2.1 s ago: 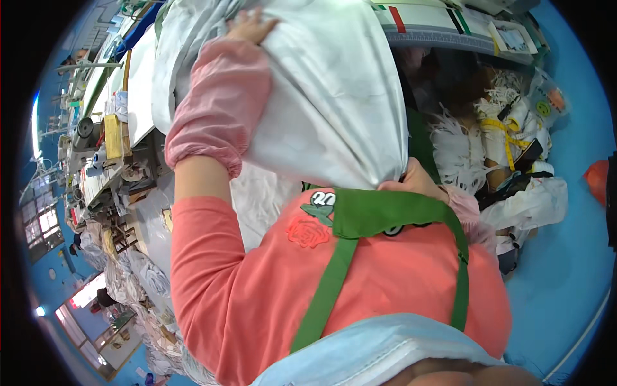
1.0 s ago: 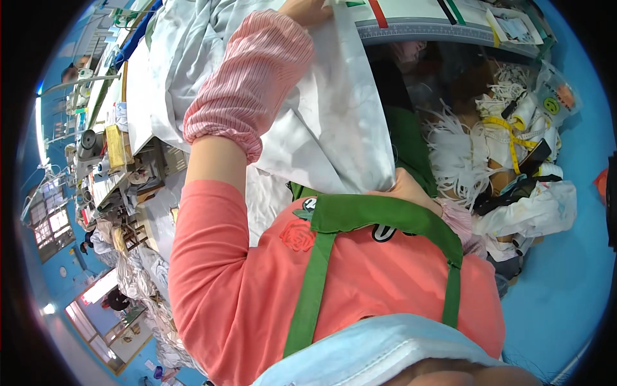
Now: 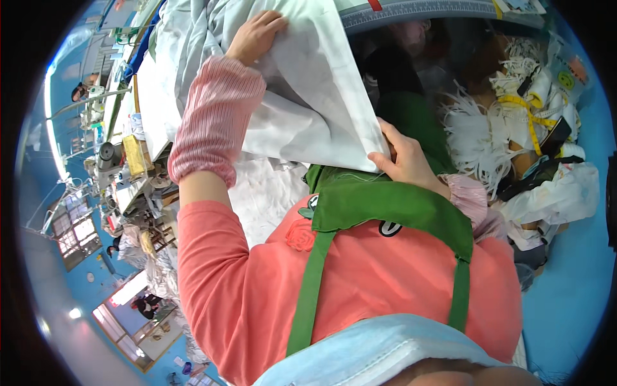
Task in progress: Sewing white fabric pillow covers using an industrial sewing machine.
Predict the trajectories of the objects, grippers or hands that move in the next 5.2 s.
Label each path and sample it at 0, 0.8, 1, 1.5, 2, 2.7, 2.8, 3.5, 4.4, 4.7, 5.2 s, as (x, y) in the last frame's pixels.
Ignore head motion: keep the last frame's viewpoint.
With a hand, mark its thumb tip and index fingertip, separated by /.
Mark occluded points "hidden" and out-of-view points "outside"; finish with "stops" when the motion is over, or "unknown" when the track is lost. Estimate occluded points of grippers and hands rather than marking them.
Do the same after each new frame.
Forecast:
large white and pale green fabric cover: (284, 82) (244, 17) (239, 7) (279, 87) (276, 91) (278, 89) (278, 89) (275, 90) (298, 55) (292, 58) (281, 51)
left hand: (280, 33)/(287, 24) (245, 58)/(246, 56) (238, 52)/(238, 50) (231, 47)/(231, 45) (223, 43)/(222, 42) (223, 44)/(221, 43) (224, 44)/(221, 43) (248, 34)/(245, 28) outside outside outside
right hand: (372, 154)/(373, 118) (248, 123)/(256, 110) (241, 106)/(249, 83) (374, 150)/(374, 115) (377, 148)/(377, 122) (377, 146)/(377, 122) (376, 146)/(377, 123) (380, 144)/(387, 155) (375, 108)/(380, 110) (364, 87)/(373, 90) (355, 77)/(359, 73)

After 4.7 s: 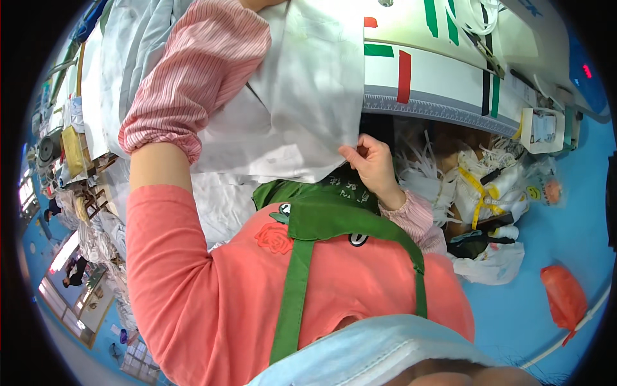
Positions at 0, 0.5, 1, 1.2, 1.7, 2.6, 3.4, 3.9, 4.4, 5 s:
large white and pale green fabric cover: (270, 96) (258, 82) (251, 97) (265, 117) (274, 109) (259, 114) (239, 137) (230, 201) (213, 183) (218, 169)
left hand: outside outside outside (342, 11)/(333, 6) (339, 22)/(344, 9) (334, 4)/outside (215, 10)/(209, 6) (284, 247)/(304, 245) (291, 245)/(304, 243) (294, 247)/(304, 247)
right hand: (338, 149)/(346, 153) (335, 141)/(340, 137) (320, 125)/(322, 117) (315, 140)/(313, 146) (342, 149)/(338, 154) (337, 125)/(331, 124) (320, 231)/(320, 223) (307, 270)/(312, 259) (332, 158)/(325, 155) (346, 121)/(338, 112)

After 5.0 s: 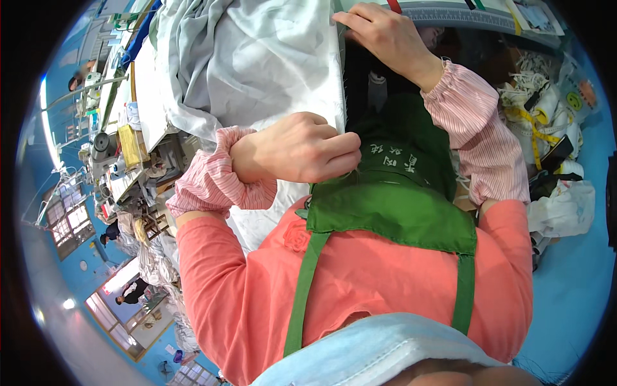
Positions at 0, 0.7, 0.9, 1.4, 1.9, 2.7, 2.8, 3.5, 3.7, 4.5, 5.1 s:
large white and pale green fabric cover: (253, 63) (262, 50) (263, 50) (269, 59) (279, 63) (285, 54) (286, 52) (290, 48) (296, 48) (301, 61) (297, 34)
left hand: (336, 157)/(345, 148) (343, 160)/(351, 153) (347, 157)/(349, 151) (353, 168)/(353, 162) (236, 40)/(233, 32) (271, 33)/(268, 33) (270, 31)/(266, 33) (269, 32)/(266, 35) (285, 24)/(284, 24) (340, 21)/(340, 0) outside
right hand: (351, 24)/(342, 18) (376, 105)/(370, 99) (383, 113)/(380, 109) (387, 124)/(388, 118) (406, 132)/(404, 127) (395, 140)/(390, 134) (393, 140)/(392, 135) (397, 137)/(393, 129) (400, 133)/(397, 126) (397, 126)/(391, 121) (375, 76)/(371, 68)

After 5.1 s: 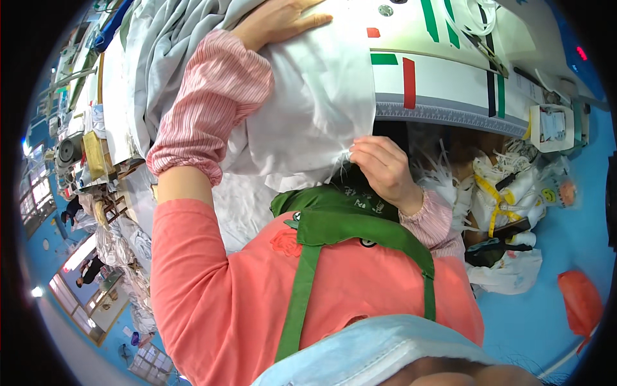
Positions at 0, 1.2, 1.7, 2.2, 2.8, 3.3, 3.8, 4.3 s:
large white and pale green fabric cover: (284, 92) (195, 22) (213, 35) (247, 150) (253, 151) (253, 158) (248, 193) (244, 172)
left hand: (328, 20)/outside outside (322, 84)/(328, 51) (182, 44)/(175, 36) (332, 193)/(334, 189) (334, 204)/(334, 201) (337, 246)/(340, 249) (342, 246)/(342, 246)
right hand: (358, 159)/(357, 155) (376, 58)/(363, 50) (310, 132)/(307, 110) (333, 274)/(326, 258) (347, 233)/(347, 230) (350, 207)/(350, 210) (348, 267)/(355, 263) (366, 218)/(355, 217)

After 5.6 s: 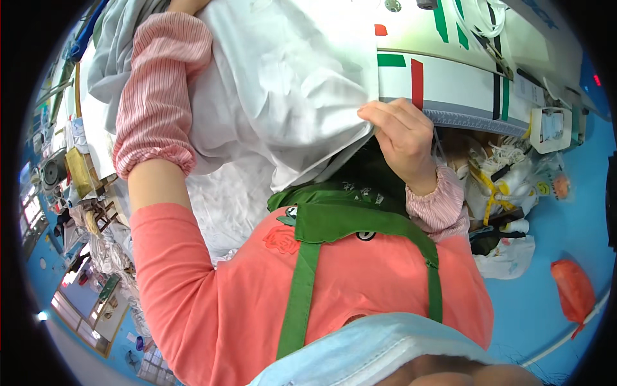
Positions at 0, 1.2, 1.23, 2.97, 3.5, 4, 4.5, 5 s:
large white and pale green fabric cover: (251, 82) (254, 85) (261, 81) (249, 97) (247, 76) (245, 55) (236, 66) (203, 75)
left hand: outside outside (274, 27)/(271, 5) (249, 41)/(219, 12) outside outside outside (138, 103)/(129, 90)
right hand: (380, 118)/(365, 110) (374, 143)/(363, 136) (367, 151)/(356, 144) (363, 175)/(355, 173) (369, 133)/(361, 128) (372, 69)/(362, 61) (369, 109)/(357, 107) (316, 135)/(310, 126)

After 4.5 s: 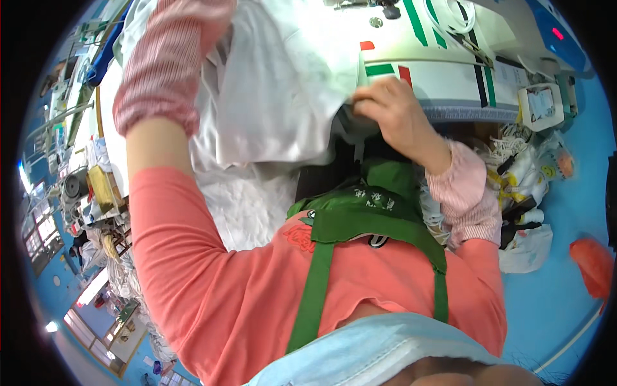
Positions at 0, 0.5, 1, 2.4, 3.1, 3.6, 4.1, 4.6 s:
large white and pale green fabric cover: (255, 82) (224, 93) (222, 120) (251, 134) (261, 143) (263, 136) (270, 89) (267, 75)
left hand: outside (163, 115)/(155, 103) (268, 136)/(293, 123) (348, 159)/(372, 152) (363, 172)/(374, 171) (374, 196)/(380, 192) (267, 100)/(248, 77) (257, 44)/(241, 20)
right hand: (373, 111)/(363, 110) (330, 142)/(324, 135) (349, 131)/(347, 128) (357, 158)/(352, 152) (364, 171)/(356, 165) (388, 167)/(380, 164) (379, 147)/(373, 140) (381, 98)/(371, 90)

